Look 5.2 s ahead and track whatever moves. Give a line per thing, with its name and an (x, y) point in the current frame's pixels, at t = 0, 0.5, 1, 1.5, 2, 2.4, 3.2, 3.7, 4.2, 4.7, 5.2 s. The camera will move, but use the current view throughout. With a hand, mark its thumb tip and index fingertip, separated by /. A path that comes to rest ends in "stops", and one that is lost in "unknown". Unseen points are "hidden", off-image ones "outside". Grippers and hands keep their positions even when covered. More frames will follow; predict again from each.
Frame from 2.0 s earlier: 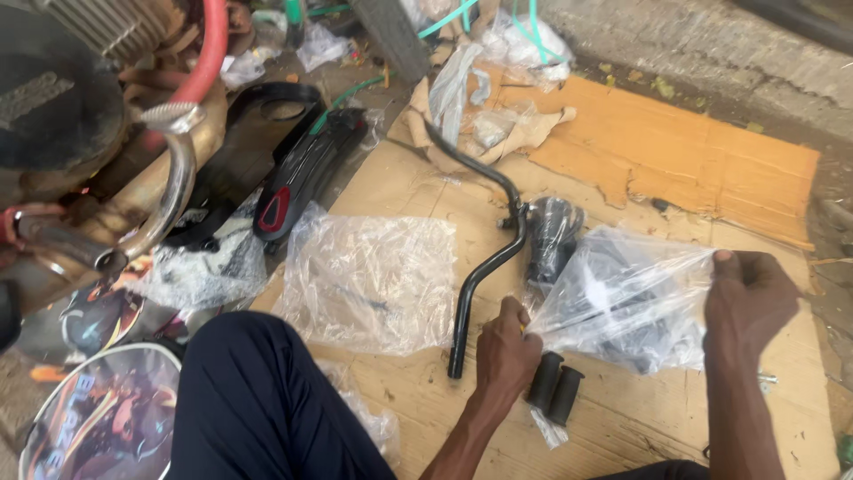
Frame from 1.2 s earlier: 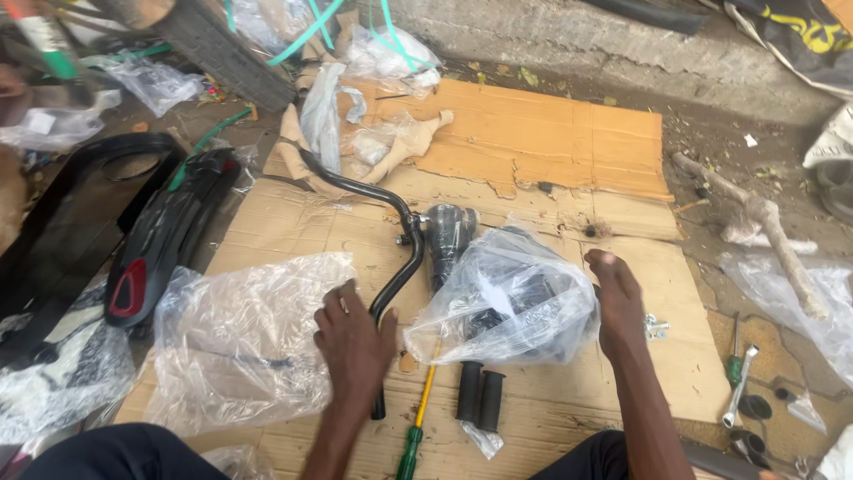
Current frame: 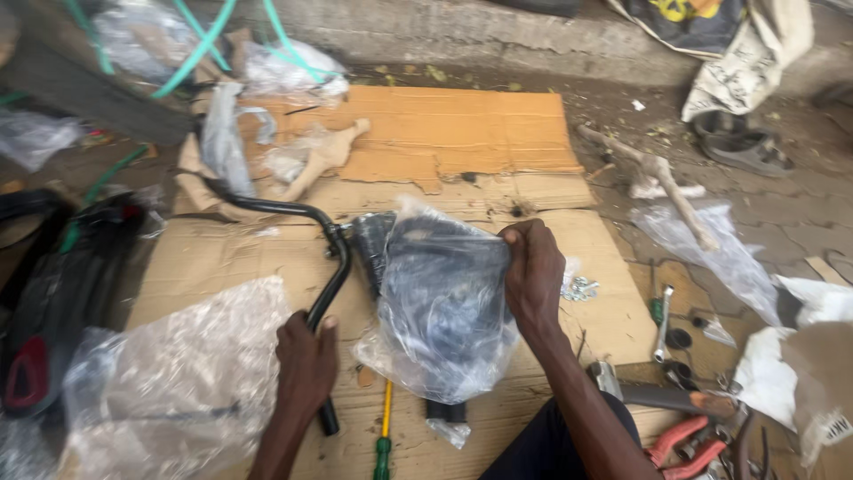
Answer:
large clear plastic bag: (444, 300) (441, 334) (444, 315) (449, 268) (457, 260) (454, 267) (512, 244) (568, 235) (565, 218) (229, 334) (236, 440)
flat wrinkled clear plastic bag: (180, 380) (180, 380) (180, 380) (180, 380) (180, 380) (180, 380) (180, 380) (180, 380) (180, 380) (180, 380) (222, 405)
left hand: (329, 315)/(302, 310) (375, 278)/(372, 278) (368, 246)/(372, 264) (358, 189)/(363, 206) (363, 189)/(373, 214) (451, 200)/(455, 207) (439, 344)/(399, 284) (428, 348)/(408, 300) (308, 311)/(313, 294) (157, 330)/(164, 324) (232, 314)/(228, 302)
right hand: (520, 241)/(512, 245) (505, 286)/(505, 276) (528, 253)/(528, 254) (555, 187)/(542, 202) (568, 217)/(571, 209) (469, 266)/(468, 247) (571, 142)/(613, 122) (625, 115)/(653, 97) (629, 140)/(629, 111) (234, 375)/(243, 325) outside

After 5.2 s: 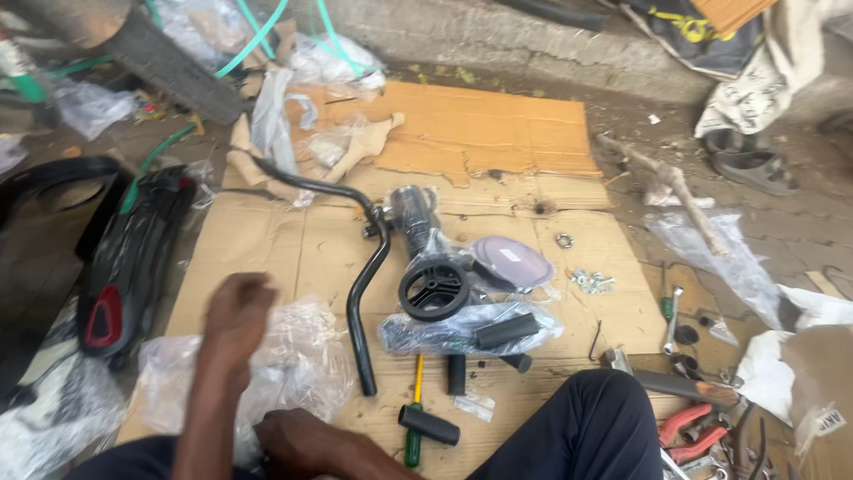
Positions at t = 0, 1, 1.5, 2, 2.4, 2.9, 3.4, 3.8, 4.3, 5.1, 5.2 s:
large clear plastic bag: (273, 400) (184, 418) (194, 404) (206, 387) stops
flat wrinkled clear plastic bag: (273, 360) (283, 450) hidden hidden hidden hidden hidden hidden hidden hidden hidden
lilac oval plate: (512, 260) (504, 260) (651, 234) (688, 293) stops
black training wheel: (490, 276) (490, 276) (490, 276) (490, 276) (514, 255) (484, 207) (475, 223) stops
pair of black pedals with orange reflectors: hidden hidden hidden hidden (499, 290) (499, 290) (493, 295) (522, 263) (427, 335) (379, 315) (377, 314)
small yellowish clear plastic bag: hidden hidden hidden hidden (501, 289) (501, 289) (493, 294) (520, 258) (428, 337) (382, 306) (381, 306)
left hand: (275, 283)/(270, 273) (292, 426)/(279, 409) (325, 302)/(316, 312) (345, 326)/(332, 338) (345, 332)/(328, 336) (344, 336)/(330, 347) (346, 335)/(330, 345) (344, 337)/(325, 330) (402, 333)/(404, 324) (345, 294)/(350, 314) (344, 296)/(351, 317)
right hand: (252, 471)/(258, 456) (544, 294)/(521, 269) (692, 240)/(697, 234) (540, 297)/(537, 277) (522, 271)/(527, 266) (492, 232)/(490, 219) (496, 317)/(503, 300) (540, 249)/(536, 259) (467, 298)/(460, 293) (544, 275)/(540, 274) (533, 287)/(530, 285)

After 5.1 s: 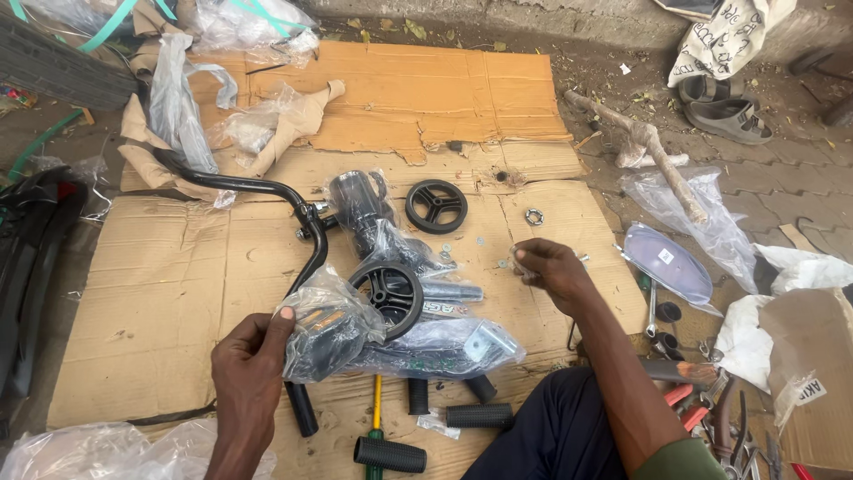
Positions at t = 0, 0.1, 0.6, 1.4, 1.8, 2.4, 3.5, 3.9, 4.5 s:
right hand: (517, 256)/(513, 255) (505, 271)/(502, 269) (505, 296)/(501, 297) (501, 266)/(508, 265) (497, 267)/(504, 260) (484, 249)/(489, 243) (450, 253)/(454, 245) (466, 252)/(465, 243) (488, 251)/(494, 248)

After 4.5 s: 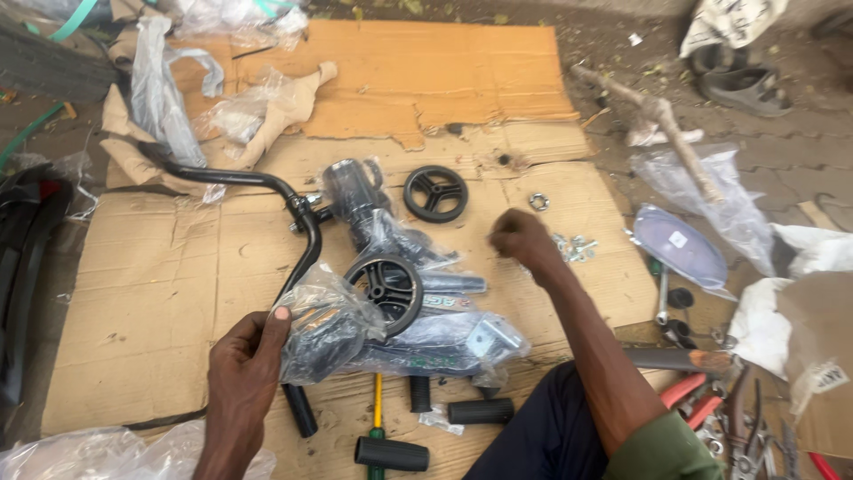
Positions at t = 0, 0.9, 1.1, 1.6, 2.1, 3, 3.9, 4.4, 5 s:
pair of black pedals with orange reflectors: (324, 332) (291, 401) (282, 430) (326, 367) (348, 356) (299, 432) (597, 200) (610, 214) (610, 214)
small yellowish clear plastic bag: (329, 320) (298, 376) (296, 394) (339, 343) (358, 318) (252, 369) (200, 350) (215, 399) (215, 399)
plastic-wrapped metal brackets: (433, 345) (433, 345) (433, 345) (433, 345) (433, 345) (433, 345) (433, 345) (433, 345) (354, 414)
left hand: (282, 310)/(298, 331) (290, 340)/(295, 349) (303, 340)/(305, 345) (363, 379)/(364, 382) (313, 330)/(325, 350) (215, 351)/(238, 340) (217, 326)/(206, 351) (254, 334)/(204, 300) (356, 369)/(350, 354)
right hand: (492, 238)/(497, 235) (393, 321)/(389, 310) (309, 362)/(313, 340) (393, 274)/(400, 269) (399, 277)/(395, 262) (308, 446)/(330, 389) (579, 219)/(607, 192) (482, 316)/(485, 285) (436, 326)/(431, 319)

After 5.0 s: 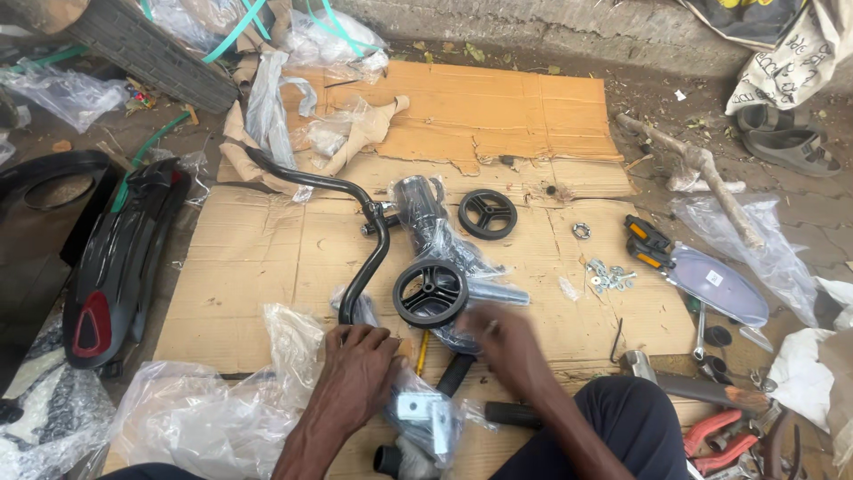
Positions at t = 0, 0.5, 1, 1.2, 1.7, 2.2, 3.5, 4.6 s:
plastic-wrapped metal brackets: (404, 393) (406, 396) (393, 380) stops
black seat post tube: (497, 292) (499, 294) (428, 345) (427, 340) (420, 338) (425, 343) (442, 388) (645, 314)
narrow clear plastic sleeve: (497, 292) (499, 293) (430, 341) (430, 336) (423, 334) (427, 339) (443, 366) (318, 296)
left hand: (401, 362)/(396, 348) (399, 347)/(392, 350) (448, 352)/(448, 333) (447, 345)/(444, 332) (407, 321)/(414, 346) (402, 324)/(416, 353) (433, 354)/(458, 327) (308, 294)/(326, 313)
right hand: (476, 334)/(470, 328) (516, 307)/(523, 303) (454, 333)/(449, 314) (453, 323)/(448, 321) (445, 322)/(438, 318) (448, 321)/(441, 324) (470, 329)/(468, 329) (701, 292)/(692, 297)

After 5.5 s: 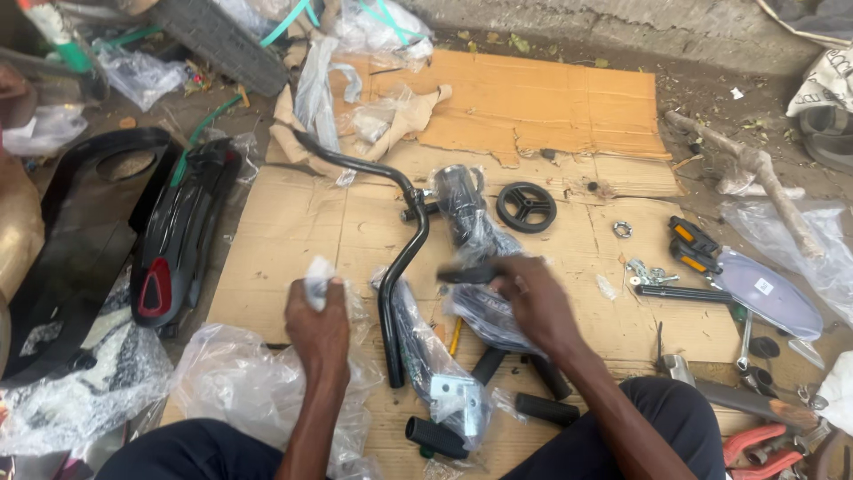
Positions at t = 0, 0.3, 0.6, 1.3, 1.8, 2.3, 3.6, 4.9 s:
black training wheel: (472, 273) (576, 267) (561, 274) (560, 285) stops
narrow clear plastic sleeve: (319, 281) (371, 286) (373, 289) (354, 283) (345, 276) (360, 284) stops
plastic-wrapped dark pad with lettering: (486, 320) (486, 320) (486, 320) (513, 394) (405, 437) stops
left hand: (336, 280)/(332, 284) (383, 291)/(373, 270) (381, 299)/(370, 281) (366, 292)/(345, 280) (374, 301)/(327, 271) (370, 303)/(349, 276) (363, 310)/(345, 291) (437, 284)/(428, 267)
right hand: (499, 280)/(491, 261) (610, 264)/(597, 266) (533, 283)/(544, 266) (533, 349)/(519, 356) (516, 333)/(515, 326) (502, 299)/(499, 294) (602, 246)/(593, 252) (515, 233)/(506, 233)

